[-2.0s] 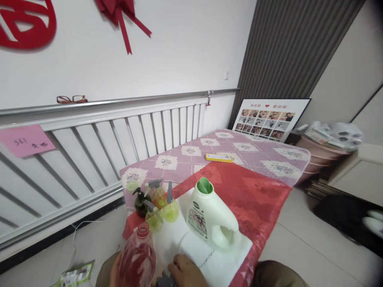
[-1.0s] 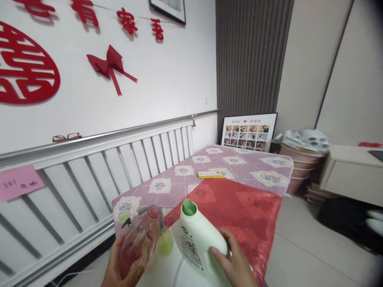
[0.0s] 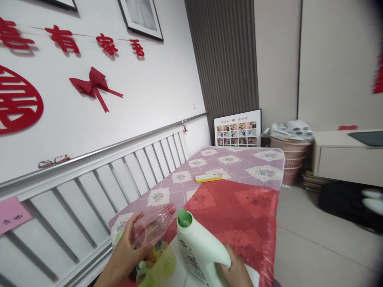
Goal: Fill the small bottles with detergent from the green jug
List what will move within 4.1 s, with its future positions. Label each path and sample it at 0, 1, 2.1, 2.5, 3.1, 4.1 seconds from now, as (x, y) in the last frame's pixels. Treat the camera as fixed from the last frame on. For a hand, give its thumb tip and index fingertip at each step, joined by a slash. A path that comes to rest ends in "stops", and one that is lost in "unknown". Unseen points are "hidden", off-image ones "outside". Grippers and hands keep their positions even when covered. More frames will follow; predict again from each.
translucent pink plastic bottle: (148, 230) (155, 223) (156, 219) stops

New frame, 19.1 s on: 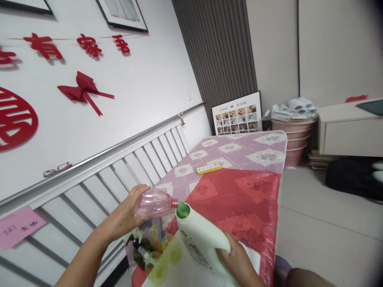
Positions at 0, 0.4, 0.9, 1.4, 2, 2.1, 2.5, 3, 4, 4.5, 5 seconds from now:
translucent pink plastic bottle: (155, 203) (155, 203) (156, 202) (156, 202) (157, 201) (157, 200) (160, 199) (167, 199) (126, 258) hidden hidden
pale green detergent jug: (202, 241) (202, 241) (202, 241) (202, 240) (203, 241) (202, 241) (202, 241) (202, 241) (193, 248) (184, 252) (171, 257)
left hand: (145, 214)/(151, 188) (146, 213)/(152, 188) (146, 213)/(153, 187) (147, 212)/(154, 187) (147, 209)/(156, 186) (146, 209)/(157, 185) (146, 206)/(162, 182) (146, 202)/(175, 186) (129, 272)/(114, 246) unknown
right hand: (222, 245)/(218, 240) (222, 246)/(218, 241) (221, 245)/(218, 241) (221, 245)/(218, 241) (222, 246)/(218, 240) (222, 247)/(218, 240) (221, 245)/(217, 240) (222, 246)/(218, 241) (219, 242)/(217, 237) (217, 241)/(218, 236) (226, 279)/(227, 259)

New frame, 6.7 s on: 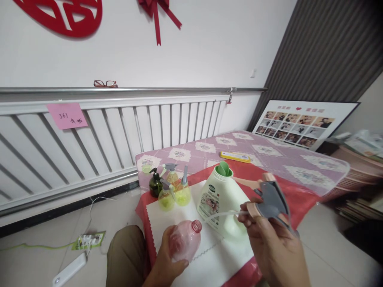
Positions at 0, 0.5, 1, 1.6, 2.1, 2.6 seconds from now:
gray and pink trigger spray head with tube: (270, 201) (254, 198) (211, 208) (205, 211) (203, 213) (203, 216)
right hand: (253, 211)/(250, 203) (239, 209)/(238, 200) (205, 216)/(203, 207) (201, 221)/(197, 216) (200, 222)/(197, 218) (200, 225)/(196, 222)

